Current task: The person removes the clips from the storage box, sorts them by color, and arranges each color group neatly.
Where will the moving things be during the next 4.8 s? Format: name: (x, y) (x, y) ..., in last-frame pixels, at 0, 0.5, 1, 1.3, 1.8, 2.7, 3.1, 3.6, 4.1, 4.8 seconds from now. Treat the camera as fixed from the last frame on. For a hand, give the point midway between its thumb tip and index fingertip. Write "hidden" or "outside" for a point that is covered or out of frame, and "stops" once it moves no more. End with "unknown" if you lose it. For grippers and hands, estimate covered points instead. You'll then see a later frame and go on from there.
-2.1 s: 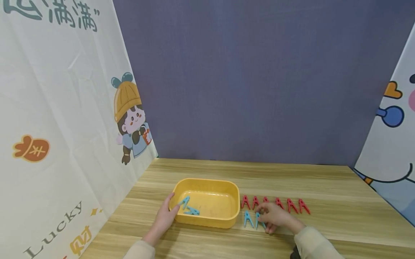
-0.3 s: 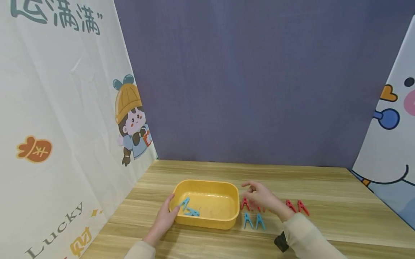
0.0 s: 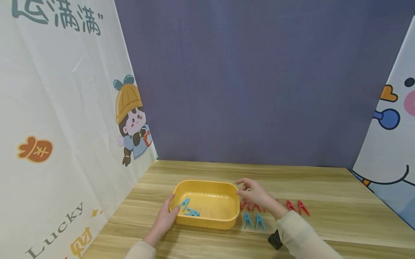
right hand: (237, 189) (227, 187) (217, 187) (212, 188) (206, 192) (196, 205) (194, 213) (193, 216) (193, 216) (197, 209)

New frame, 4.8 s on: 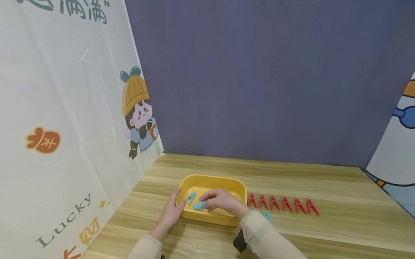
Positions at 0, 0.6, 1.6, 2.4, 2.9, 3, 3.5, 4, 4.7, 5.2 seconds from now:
light blue clip: (200, 206) (211, 197) (236, 194) (248, 193) (257, 194) (258, 194) (264, 197) (270, 200) (277, 206) (281, 216)
right hand: (204, 205) (215, 190) (236, 184) (249, 184) (257, 185) (258, 185) (264, 189) (271, 192) (276, 198) (280, 210)

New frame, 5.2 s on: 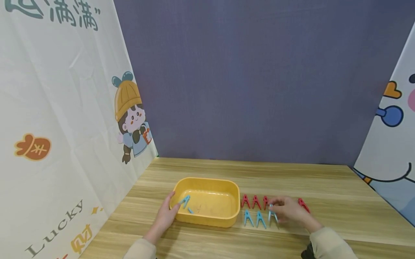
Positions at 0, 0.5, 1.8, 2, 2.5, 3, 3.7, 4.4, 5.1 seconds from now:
right hand: (272, 209) (271, 215) (254, 192) (247, 189) (234, 187) (221, 187) (205, 196) (194, 208) (193, 215)

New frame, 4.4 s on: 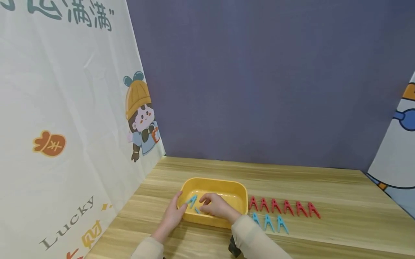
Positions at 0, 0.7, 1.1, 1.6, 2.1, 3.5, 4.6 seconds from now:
light blue clip: (196, 211) (196, 211) (194, 210) (195, 211) (196, 211) (216, 193) (240, 190)
right hand: (201, 208) (200, 215) (200, 216) (198, 214) (197, 215) (221, 198) (244, 191)

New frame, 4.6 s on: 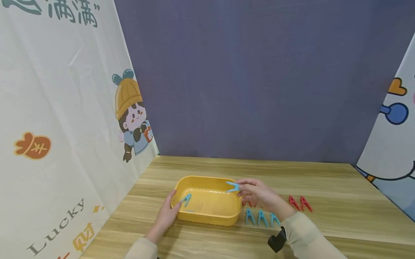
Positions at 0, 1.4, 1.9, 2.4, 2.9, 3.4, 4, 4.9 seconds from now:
light blue clip: (233, 187) (259, 197) (267, 199) (278, 203) (284, 208) (289, 217) stops
right hand: (238, 188) (263, 189) (271, 190) (281, 195) (284, 200) (289, 209) (289, 213) (276, 195)

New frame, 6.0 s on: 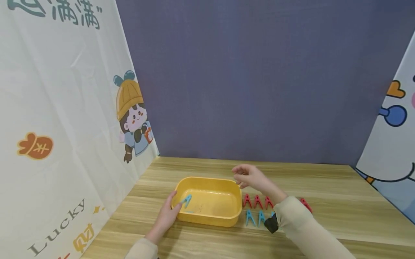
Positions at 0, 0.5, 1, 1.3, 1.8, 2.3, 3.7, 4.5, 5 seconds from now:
light blue clip: hidden hidden hidden hidden hidden hidden hidden (193, 204) (201, 196)
right hand: (235, 175) (216, 177) (203, 184) (198, 190) (191, 198) (189, 205) (186, 213) (196, 201) (204, 195)

